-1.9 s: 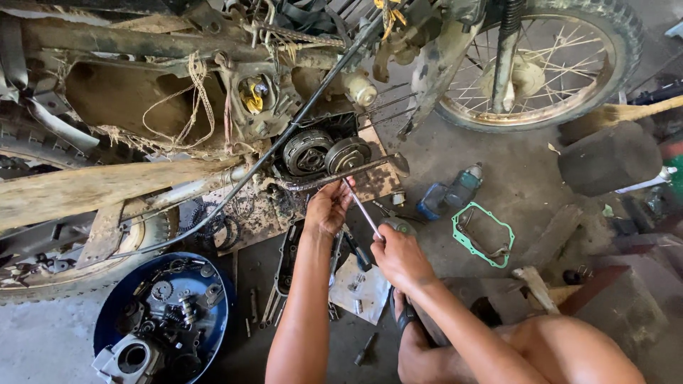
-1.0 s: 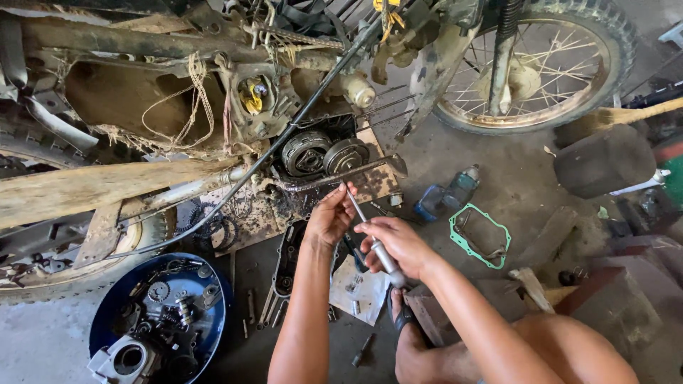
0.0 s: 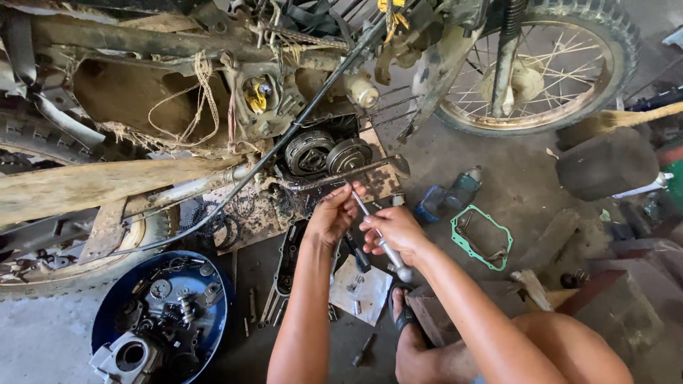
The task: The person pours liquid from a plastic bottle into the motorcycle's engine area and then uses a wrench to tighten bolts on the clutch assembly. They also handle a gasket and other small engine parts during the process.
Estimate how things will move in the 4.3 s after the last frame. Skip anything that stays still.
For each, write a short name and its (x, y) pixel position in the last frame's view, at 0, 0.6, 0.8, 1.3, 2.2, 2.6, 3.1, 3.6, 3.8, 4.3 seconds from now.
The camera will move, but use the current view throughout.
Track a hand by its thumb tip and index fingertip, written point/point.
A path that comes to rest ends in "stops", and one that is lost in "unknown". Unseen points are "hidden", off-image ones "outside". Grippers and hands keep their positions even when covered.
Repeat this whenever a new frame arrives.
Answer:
long metal screwdriver with ring-ended handle: (380, 236) (379, 234) (377, 236) (393, 246) (392, 254) (394, 249) (394, 245) (394, 241) stops
left hand: (346, 185)/(357, 183) (344, 185)/(346, 190) (344, 184)/(351, 186) (350, 202)/(352, 198) (350, 194)/(361, 190) (356, 191)/(364, 186) (357, 188)/(364, 182) (355, 188)/(357, 180) stops
right hand: (366, 219)/(363, 229) (363, 224)/(365, 232) (361, 224)/(363, 232) (383, 241)/(390, 250) (385, 251)/(393, 259) (388, 244)/(394, 252) (387, 240)/(393, 241) stops

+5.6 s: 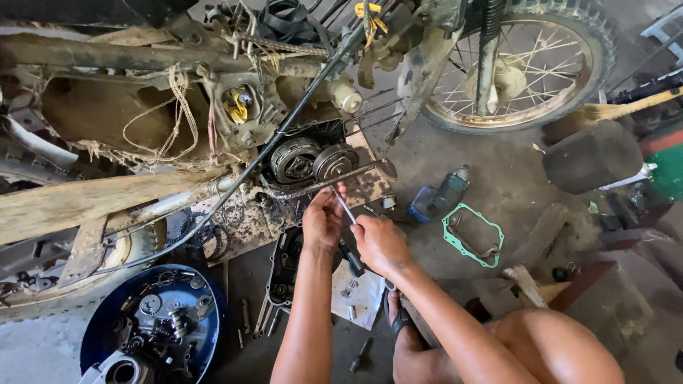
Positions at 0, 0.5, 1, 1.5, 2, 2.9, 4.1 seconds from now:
long metal screwdriver with ring-ended handle: (362, 235) (362, 237) (362, 233) (371, 240) (375, 237) (381, 226) (384, 226)
left hand: (327, 190)/(333, 186) (326, 188)/(330, 185) (326, 189)/(331, 185) (330, 192)/(337, 184) (334, 188)/(342, 182) (343, 181)/(351, 178) (343, 185)/(345, 180)
right hand: (353, 225)/(361, 231) (352, 224)/(347, 234) (354, 224)/(360, 229) (364, 237)/(372, 241) (368, 233)/(376, 238) (371, 219)/(379, 225) (372, 214)/(376, 225)

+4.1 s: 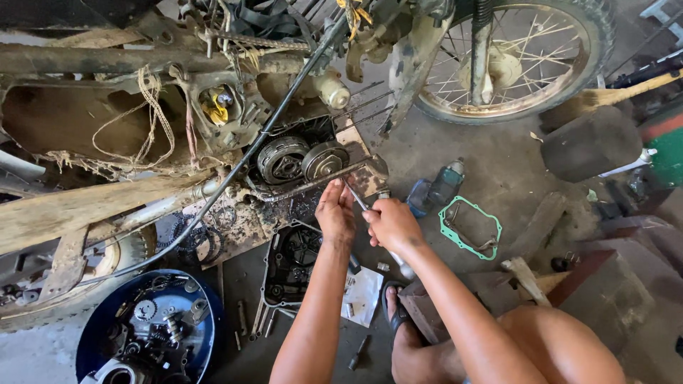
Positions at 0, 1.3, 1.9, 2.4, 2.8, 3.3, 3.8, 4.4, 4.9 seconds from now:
long metal screwdriver with ring-ended handle: (378, 225) (373, 233) (373, 231) (376, 234) (379, 239) (380, 242) (376, 246) (380, 246) (376, 237)
left hand: (335, 183)/(337, 178) (344, 182)/(349, 185) (341, 181)/(353, 178) (341, 214)/(347, 221) (343, 215)/(346, 213) (340, 210)/(340, 217) (320, 194)/(332, 193) (323, 195)/(331, 195) (328, 183)/(334, 181)
right hand: (365, 213)/(370, 224) (358, 214)/(357, 221) (357, 214)/(358, 219) (363, 221)/(368, 230) (364, 225)/(370, 235) (363, 232)/(370, 239) (360, 237)/(368, 243) (364, 237)/(372, 247) (363, 228)/(360, 210)

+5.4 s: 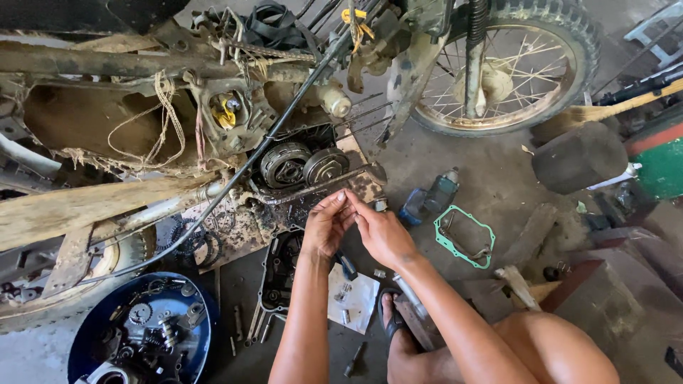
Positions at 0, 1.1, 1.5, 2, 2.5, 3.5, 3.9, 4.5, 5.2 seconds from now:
long metal screwdriver with ring-ended handle: (384, 256) (377, 223) (378, 222) stops
left hand: (340, 197)/(346, 194) (337, 181)/(345, 186) (336, 179)/(342, 176) (337, 179)/(339, 170) (334, 179)/(335, 171) stops
right hand: (358, 218)/(349, 187) (345, 185)/(339, 165) (348, 180)/(352, 175) (349, 174)/(347, 184) (350, 175)/(351, 184) (351, 175)/(349, 189) (348, 181)/(352, 190) stops

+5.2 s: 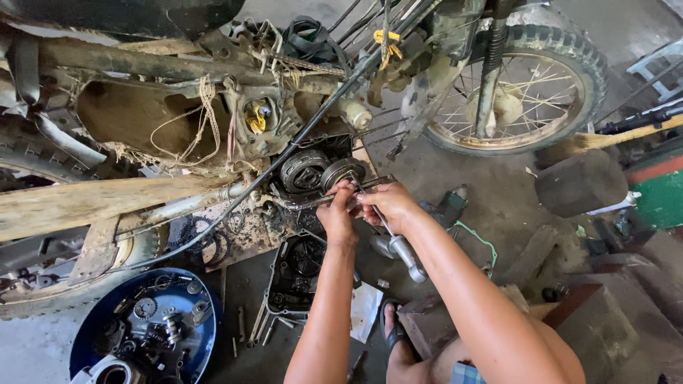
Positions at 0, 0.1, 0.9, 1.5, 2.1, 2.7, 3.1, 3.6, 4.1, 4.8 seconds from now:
long metal screwdriver with ring-ended handle: (388, 228) (388, 228) (397, 241) (397, 257) (394, 254) (394, 248) (392, 250) (390, 252) (390, 262) (384, 265)
left hand: (347, 188)/(346, 183) (347, 189)/(346, 184) (386, 239)/(391, 237) (373, 161)/(351, 163) (360, 158)/(341, 168) (360, 162)/(345, 171) (360, 161)/(344, 172) (361, 160)/(347, 171) (358, 154)/(344, 163) (358, 155)/(345, 164)
right hand: (360, 196)/(365, 202) (359, 196)/(363, 203) (380, 245)/(401, 219) (393, 261)/(407, 243) (386, 256)/(397, 238) (388, 251)/(393, 245) (386, 253)/(389, 250) (386, 256)/(388, 252) (388, 265)/(389, 266) (383, 269)/(388, 263)

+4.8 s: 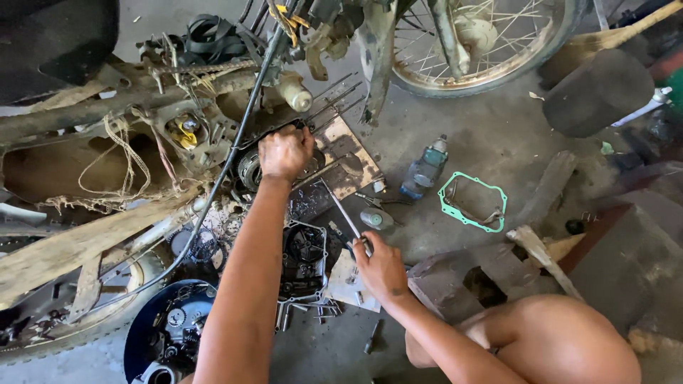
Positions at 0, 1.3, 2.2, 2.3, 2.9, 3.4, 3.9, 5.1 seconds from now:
long metal screwdriver with ring-ended handle: (359, 237) (355, 230) (350, 225) (353, 225) (353, 218) (352, 224) (337, 232) (340, 226)
right hand: (356, 241)/(365, 234) (350, 233)/(357, 232) (340, 233)/(351, 213) (347, 233)/(353, 218) (350, 226)/(355, 215) (344, 227)/(349, 224) (332, 235)/(340, 228) (337, 230)/(342, 226)

